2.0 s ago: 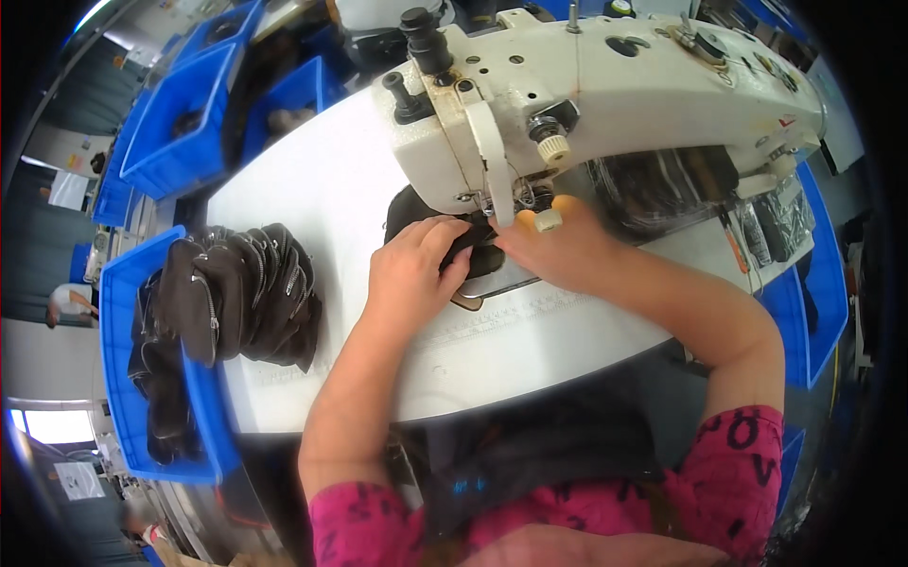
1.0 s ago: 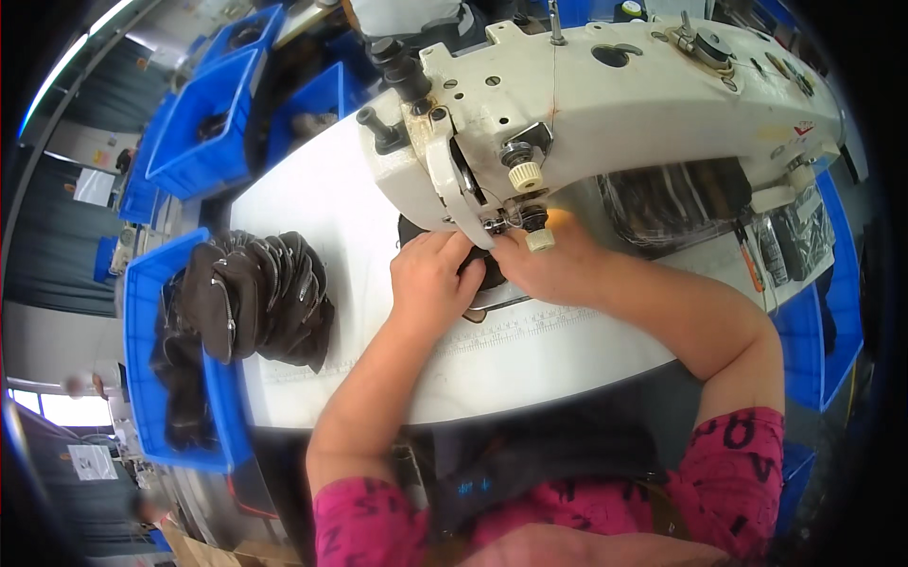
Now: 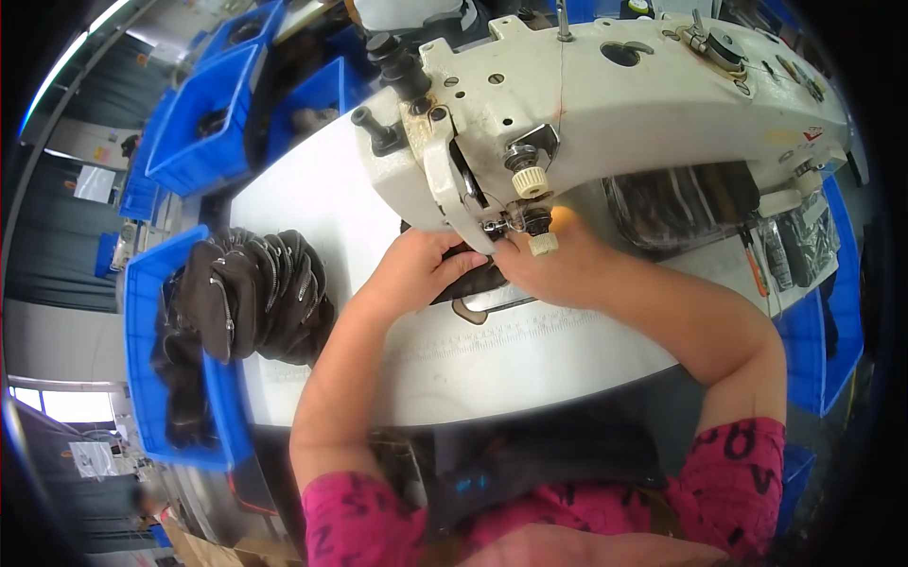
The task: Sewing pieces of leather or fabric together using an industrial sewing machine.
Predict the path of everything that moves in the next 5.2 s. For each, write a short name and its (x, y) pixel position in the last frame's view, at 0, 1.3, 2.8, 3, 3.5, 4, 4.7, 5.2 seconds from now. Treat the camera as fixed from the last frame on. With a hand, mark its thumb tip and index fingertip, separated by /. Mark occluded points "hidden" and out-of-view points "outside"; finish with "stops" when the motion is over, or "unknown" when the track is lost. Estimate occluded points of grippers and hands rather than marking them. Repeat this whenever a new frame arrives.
dark brown zippered fabric pouch: (457, 258) (437, 252) (436, 251) (434, 253) (430, 252) (434, 258) (441, 275) (441, 275)
left hand: (476, 265)/(478, 249) (485, 267)/(492, 251) (480, 256)/(487, 246) (479, 257)/(484, 247) (481, 250)/(473, 243) (477, 254)/(474, 249) (484, 252)/(478, 245) (478, 324)/(486, 258)
right hand: (519, 257)/(489, 239) (532, 296)/(520, 279) (532, 297)/(501, 266) (533, 297)/(501, 267) (535, 284)/(503, 251) (533, 289)/(497, 266) (537, 294)/(506, 269) (532, 291)/(511, 269)

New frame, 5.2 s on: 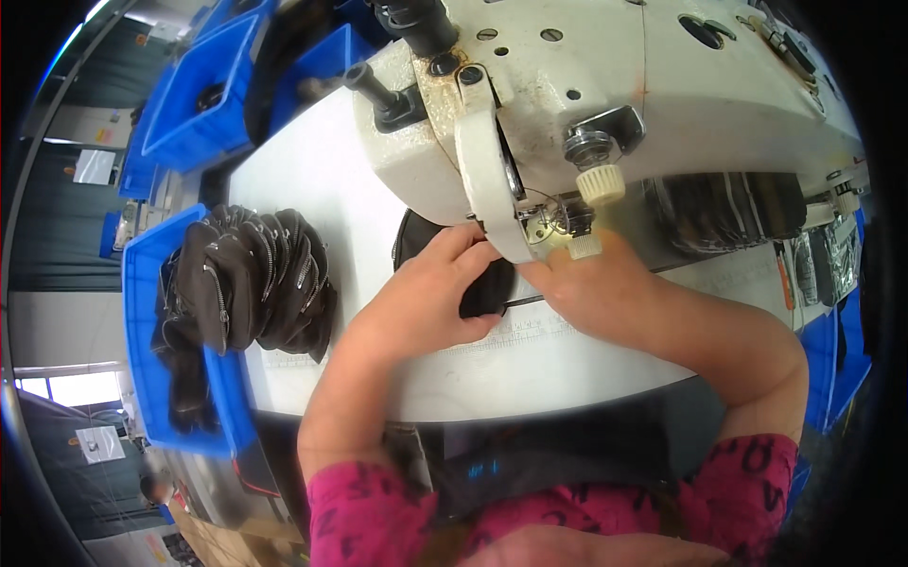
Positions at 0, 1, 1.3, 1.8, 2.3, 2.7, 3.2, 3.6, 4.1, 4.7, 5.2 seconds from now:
dark brown zippered fabric pouch: (457, 261) (466, 268) (461, 267) (462, 265) (466, 267) (475, 271) (467, 265) (465, 266) (464, 265) (458, 257) (453, 252)
left hand: (495, 317)/(507, 245) (486, 289)/(521, 259) (479, 292)/(519, 259) (511, 266)/(523, 237) (506, 254)/(509, 233) (497, 242)/(495, 224) (512, 301)/(519, 251) (498, 281)/(514, 242) (501, 295)/(525, 259) (501, 290)/(527, 253) (507, 278)/(526, 239)
right hand: (555, 282)/(534, 257) (559, 309)/(544, 285) (562, 310)/(553, 292) (562, 311)/(553, 292) (565, 308)/(552, 283) (571, 292)/(553, 267) (562, 301)/(554, 285) (565, 326)/(558, 305) (559, 324)/(542, 291) (554, 312)/(540, 287) (560, 308)/(548, 285)

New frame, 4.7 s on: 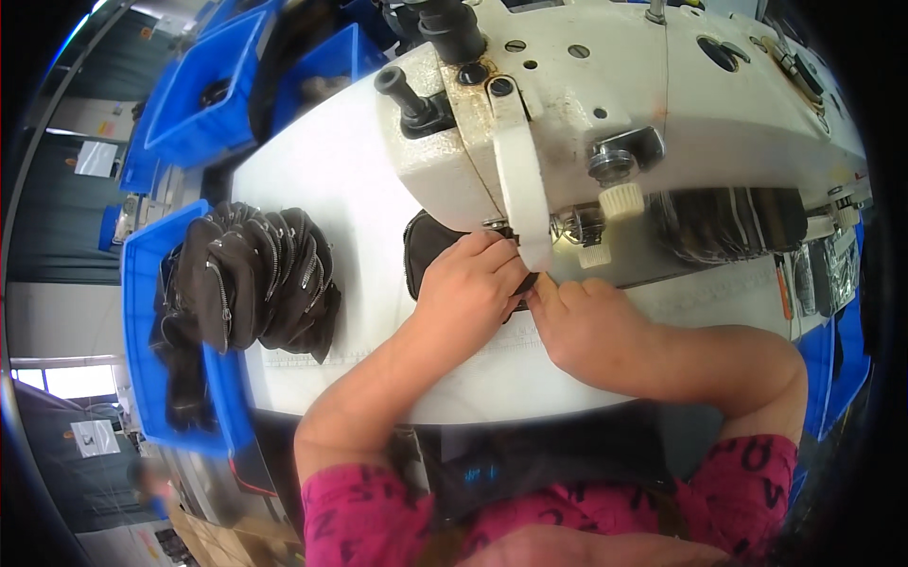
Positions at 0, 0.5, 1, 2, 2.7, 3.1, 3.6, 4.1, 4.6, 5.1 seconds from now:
dark brown zippered fabric pouch: (463, 261) (458, 256) (454, 246) (468, 227) (463, 229) (468, 226) (463, 224) (457, 236) stops
left hand: (505, 294)/(532, 258) (511, 282)/(531, 245) (511, 264)/(520, 239) (506, 246)/(512, 219) (510, 247)/(513, 220) (516, 254)/(519, 223) (509, 243)/(517, 222) (496, 255)/(506, 242) (490, 250)/(513, 238) (497, 258)/(510, 247)
right hand: (556, 317)/(543, 292) (563, 313)/(551, 290) (555, 303)/(543, 273) (550, 242)/(543, 230) (546, 241)/(546, 237) (549, 231)/(527, 210) (548, 244)/(534, 229) (560, 291)/(558, 280) (559, 297)/(559, 287) (558, 294)/(542, 267)

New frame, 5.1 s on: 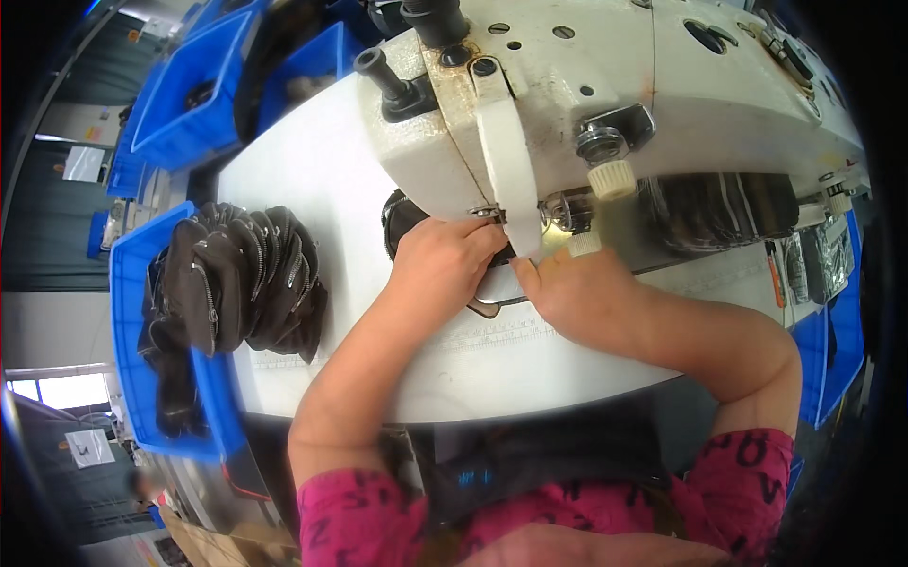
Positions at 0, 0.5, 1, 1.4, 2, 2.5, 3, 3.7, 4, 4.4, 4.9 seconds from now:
dark brown zippered fabric pouch: (443, 230) (436, 236) (437, 238) (438, 241) (437, 235) (438, 238) (441, 250) (450, 268) stops
left hand: (484, 253)/(498, 241) (491, 240)/(484, 234) (495, 243)/(492, 233) (492, 239)/(476, 240) (488, 236)/(487, 230) (494, 234)/(493, 228) (503, 233)/(487, 229) (491, 276)/(498, 244) (485, 273)/(505, 241) (485, 279)/(503, 250) (498, 252)/(508, 233)
right hand: (547, 288)/(530, 261) (549, 280)/(520, 245) (547, 283)/(520, 255) (546, 281)/(514, 250) (546, 284)/(506, 247) (549, 285)/(513, 251) (551, 281)/(520, 248) (545, 293)/(529, 269) (551, 294)/(534, 271) (549, 300)/(544, 290) (543, 295)/(537, 281)

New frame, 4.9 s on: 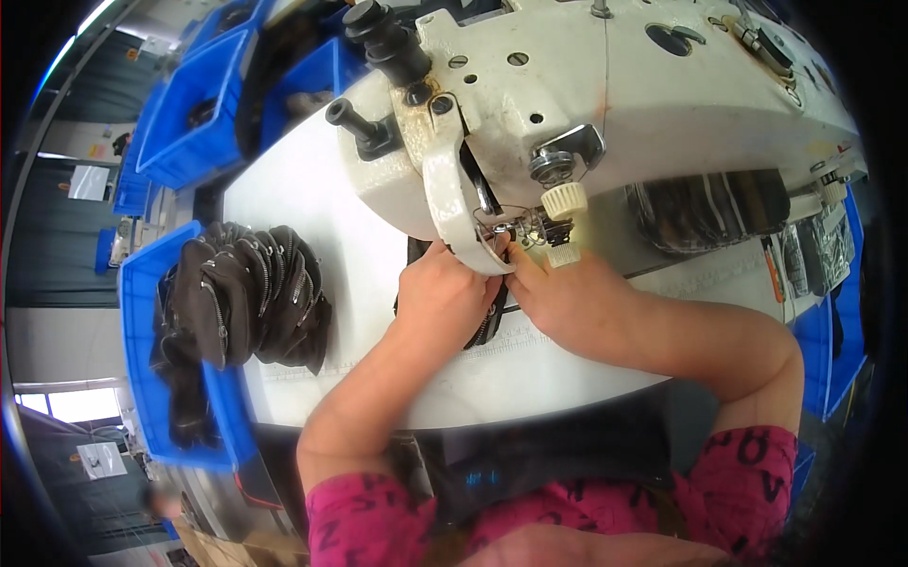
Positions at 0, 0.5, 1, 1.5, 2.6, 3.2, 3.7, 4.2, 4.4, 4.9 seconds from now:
dark brown zippered fabric pouch: (454, 281) (457, 285) (470, 286) (476, 292) (487, 295) (492, 294) (467, 265) stops
left hand: (493, 262)/(502, 243) (495, 265)/(501, 243) (512, 305)/(498, 252) (486, 264)/(483, 254) (476, 262)/(497, 239) (481, 251)/(492, 236) (479, 302)/(488, 250) (467, 269)/(468, 232) (484, 268)/(481, 235) (493, 294)/(510, 259)
right hand: (539, 302)/(533, 288) (548, 295)/(542, 280) (559, 288)/(538, 264) (560, 280)/(519, 247) (560, 289)/(537, 273) (559, 273)/(521, 245) (547, 289)/(524, 267) (523, 300)/(511, 283) (525, 318)/(518, 305) (547, 334)/(543, 317)

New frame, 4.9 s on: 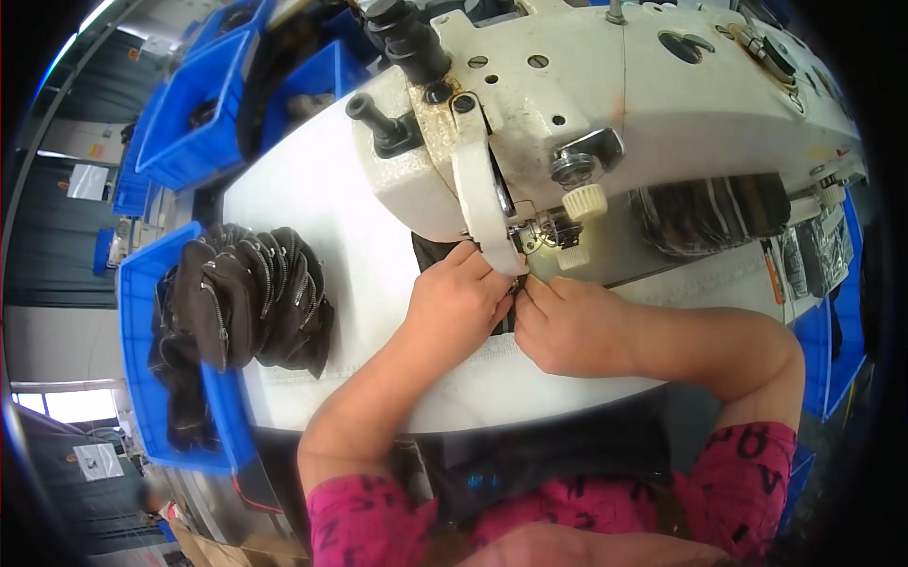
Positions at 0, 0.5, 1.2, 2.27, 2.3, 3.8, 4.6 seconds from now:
left hand: (497, 297)/(514, 262) (504, 298)/(518, 260) (501, 279)/(504, 251) (470, 266)/(478, 258) (469, 269)/(476, 262) (500, 289)/(513, 273) (477, 258)/(486, 245)
right hand: (550, 337)/(546, 320) (550, 330)/(547, 316) (553, 318)/(544, 291) (547, 302)/(539, 285) (546, 301)/(539, 286) (558, 315)/(557, 308) (557, 300)/(556, 293)

